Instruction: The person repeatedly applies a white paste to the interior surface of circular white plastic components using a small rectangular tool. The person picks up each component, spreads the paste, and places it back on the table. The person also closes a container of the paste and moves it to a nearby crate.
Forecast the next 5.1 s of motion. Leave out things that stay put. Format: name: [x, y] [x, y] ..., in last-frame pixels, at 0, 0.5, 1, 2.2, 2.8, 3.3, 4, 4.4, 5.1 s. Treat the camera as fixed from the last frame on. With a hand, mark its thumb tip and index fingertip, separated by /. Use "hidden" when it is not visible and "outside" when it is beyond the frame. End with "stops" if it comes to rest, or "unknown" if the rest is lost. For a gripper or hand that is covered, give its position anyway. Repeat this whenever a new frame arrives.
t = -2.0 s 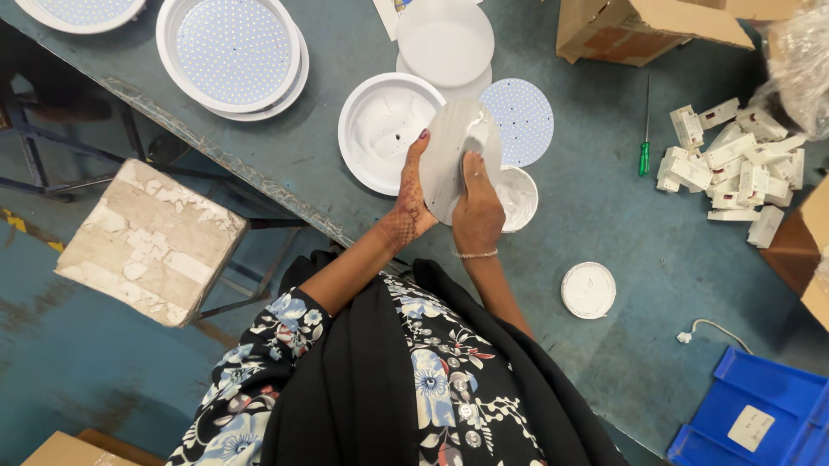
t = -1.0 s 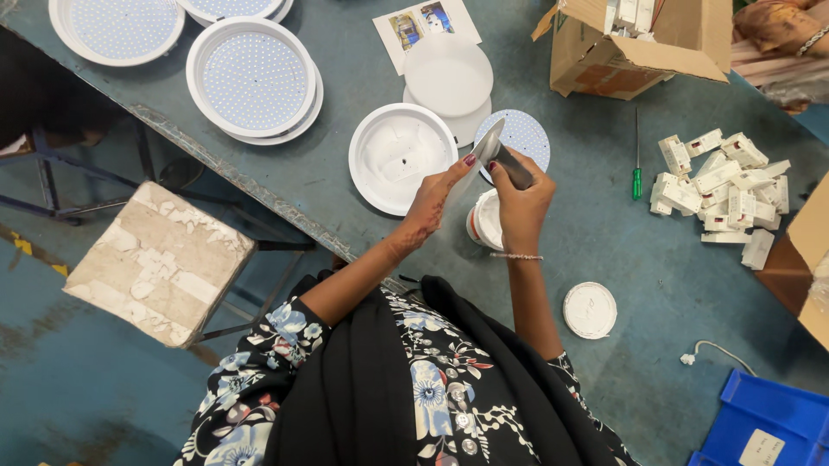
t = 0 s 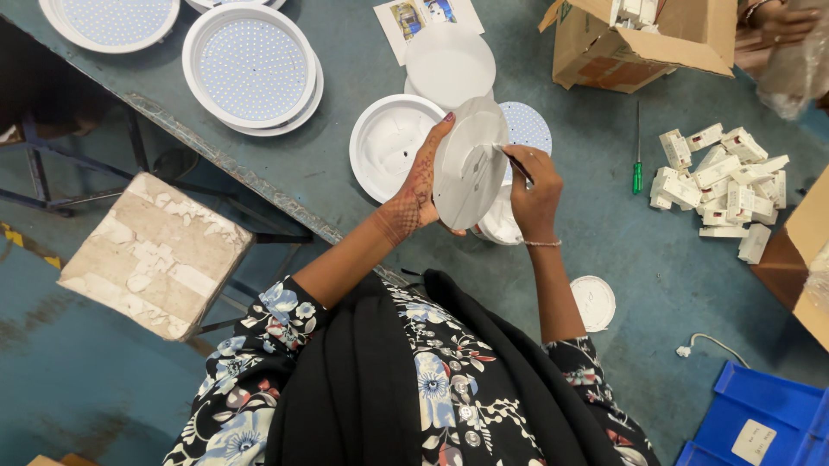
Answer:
metal paste scraper: [517, 166] [488, 181] [512, 136] [490, 162] [474, 144] [506, 165] [510, 127] [462, 191] [484, 178]
round LED board with metal back: [470, 163] [462, 126] [470, 127] [478, 104] [462, 125] [458, 133] [463, 130] [453, 132] [449, 136]
left hand: [444, 115]/[483, 127] [428, 85]/[468, 90] [437, 80]/[473, 86] [463, 124]/[476, 104] [435, 122]/[463, 129] [417, 105]/[456, 100] [435, 115]/[463, 107] [422, 111]/[451, 101] [428, 121]/[450, 111]
right hand: [514, 164]/[509, 149] [484, 182]/[482, 164] [514, 140]/[508, 120] [475, 166]/[480, 174] [471, 148]/[464, 126] [500, 166]/[494, 148] [498, 128]/[497, 109] [458, 185]/[451, 171] [481, 178]/[477, 162]

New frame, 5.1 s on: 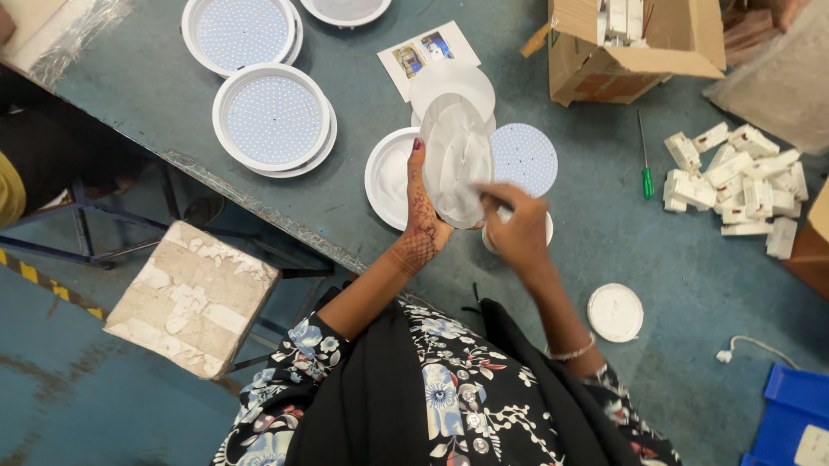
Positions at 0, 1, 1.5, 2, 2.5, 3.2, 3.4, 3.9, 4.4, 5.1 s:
metal paste scraper: [492, 195] [485, 115] [479, 116] [424, 185] [469, 153] [411, 150] [422, 172] [593, 174] [659, 202] [673, 223]
round LED board with metal back: [456, 160] [444, 157] [443, 153] [440, 143] [425, 135] [422, 105] [416, 103] [415, 176] [419, 180] [232, 15]
white round light housing: [408, 180] [408, 180] [408, 180] [408, 180] [408, 180] [408, 180] [408, 180] [408, 180] [418, 177] [231, 14]
left hand: [435, 149]/[455, 138] [422, 147]/[449, 141] [420, 129]/[451, 127] [417, 115]/[448, 117] [393, 99]/[427, 101] [393, 81]/[426, 80] [388, 78]/[419, 76] [423, 225]/[429, 182] [392, 149]/[386, 152] [186, 22]/[196, 36]
right hand: [490, 195]/[484, 181] [470, 119]/[481, 128] [469, 115]/[476, 111] [428, 192]/[416, 163] [475, 161]/[464, 140] [422, 178]/[412, 143] [440, 195]/[426, 162] [590, 180]/[587, 177] [657, 207]/[665, 207] [678, 249]/[676, 244]

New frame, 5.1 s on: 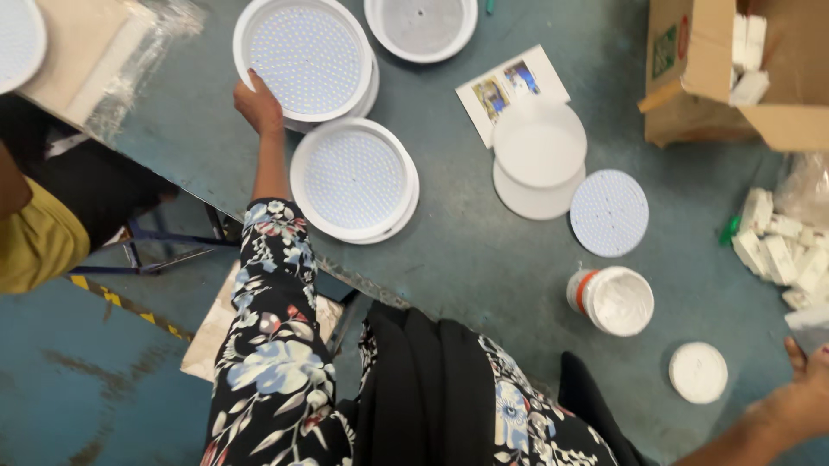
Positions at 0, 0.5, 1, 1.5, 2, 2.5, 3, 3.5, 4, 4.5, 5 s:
metal paste scraper: [811, 329] [745, 319] [690, 311] [642, 304] [595, 294] [613, 294] [631, 303] [575, 263] [523, 253] [550, 237] [529, 233]
white round light housing: [421, 16] [421, 16] [427, 3] [471, 39] [513, 247] [501, 250] [506, 257] [525, 257] [526, 259] [530, 257] [528, 246]
left hand: [252, 65]/[260, 75] [268, 28]/[251, 36] outside [395, 17]/[389, 19] [468, 220]/[455, 231] [456, 224]/[448, 224] [484, 224]/[486, 226] [502, 213]/[511, 209] [505, 214]/[511, 207] [521, 229]/[527, 210] [531, 211]/[539, 197]

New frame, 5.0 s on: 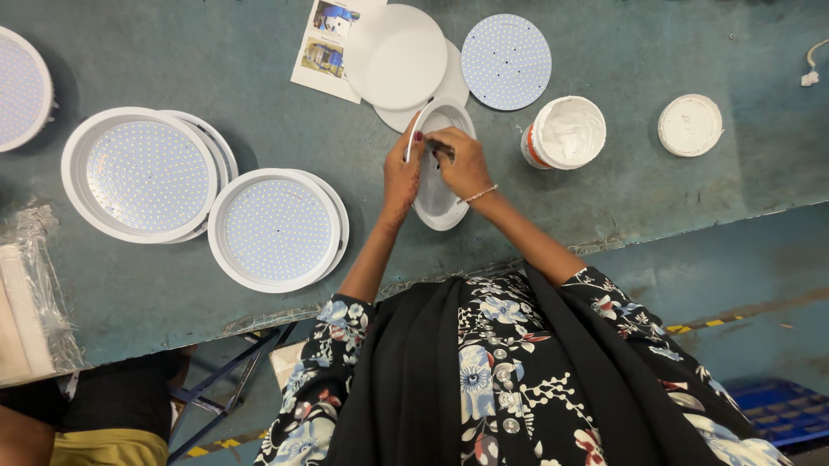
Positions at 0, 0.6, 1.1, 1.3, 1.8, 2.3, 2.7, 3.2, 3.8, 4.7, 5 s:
metal paste scraper: [439, 149] [449, 205] [463, 168] [457, 207] [469, 154] [456, 199] [459, 157] [446, 131] [444, 202] [454, 152] [456, 203]
left hand: [419, 133]/[420, 113] [397, 118]/[411, 111] [411, 122]/[417, 110] [418, 139]/[419, 123] [416, 151]/[413, 135] [406, 151]/[406, 137] [407, 154]/[408, 138] [406, 151]/[408, 138] [399, 134]/[408, 124] stops
right hand: [438, 153]/[430, 138] [470, 212]/[444, 202] [473, 185]/[465, 172] [456, 211]/[455, 199] [466, 162]/[463, 151] [456, 200]/[452, 189] [465, 179]/[462, 169] [440, 141]/[448, 134] [457, 200]/[436, 190] [460, 154]/[451, 145] [460, 199]/[449, 189]

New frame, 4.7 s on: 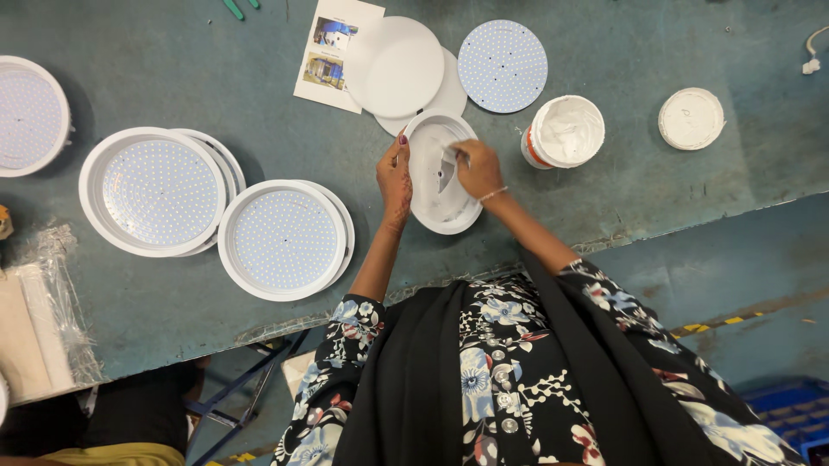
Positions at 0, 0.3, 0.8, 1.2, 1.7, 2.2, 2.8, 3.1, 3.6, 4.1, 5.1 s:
metal paste scraper: [455, 155] [459, 205] [466, 210] [459, 210] [503, 139] [697, 90] [734, 91] [680, 56] [609, 42] [595, 79] [596, 113]
round LED board with metal back: [503, 66] [503, 66] [503, 66] [503, 66] [503, 66] [502, 65] [509, 39] [526, 40] [537, 122] [513, 130] [505, 144]
left hand: [403, 138]/[408, 131] [402, 140]/[406, 133] [403, 143]/[407, 134] [408, 151]/[409, 139] [388, 147]/[377, 142] [530, 104]/[506, 37] [522, 60]/[516, 35] [484, 20]/[481, 42] [457, 119]/[512, 99] [439, 156]/[498, 116] [433, 158]/[489, 133]
right hand: [460, 157]/[451, 149] [462, 201]/[451, 192] [473, 207]/[461, 197] [460, 217]/[454, 200] [507, 135]/[495, 130] [710, 91]/[705, 80] [739, 90]/[738, 80] [691, 60]/[687, 51] [624, 40]/[612, 33] [600, 82]/[593, 72] [598, 116]/[588, 107]

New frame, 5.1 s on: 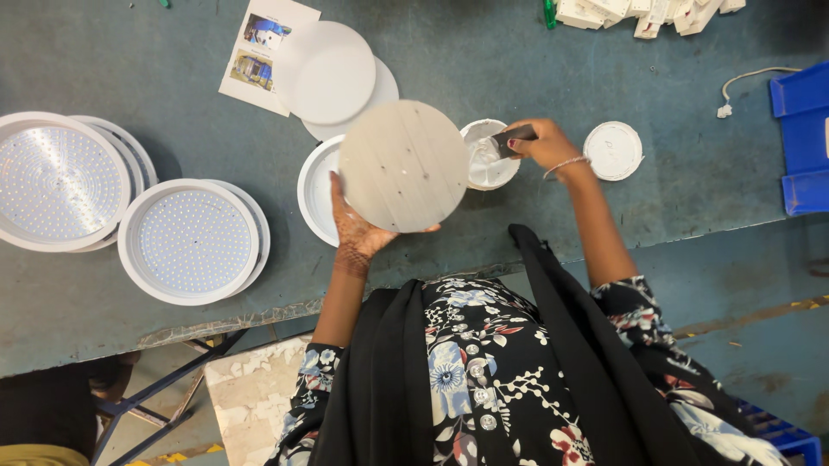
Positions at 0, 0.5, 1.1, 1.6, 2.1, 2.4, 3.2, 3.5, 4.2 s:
metal paste scraper: [510, 140] [518, 149] [519, 145] [525, 142] [527, 144] [526, 147] [514, 152] [526, 142] [447, 161]
round LED board with metal back: [403, 166] [466, 199] [458, 182] [462, 178] [464, 179] [463, 181] [450, 186] [435, 182] [452, 167]
left hand: [325, 175]/[393, 152] [396, 178]/[459, 179] [394, 180]/[449, 182] [392, 166]/[449, 169] [396, 158]/[463, 158] [397, 163]/[460, 157] [383, 173]/[445, 163] [379, 168]/[436, 155] [404, 147]/[446, 142]
right hand: [512, 143]/[504, 133] [516, 154]/[513, 144] [512, 150]/[505, 137] [520, 150]/[515, 135] [523, 152]/[518, 138] [521, 153]/[518, 140] [519, 155]/[515, 143] [533, 144]/[524, 134] [461, 180]/[457, 160]

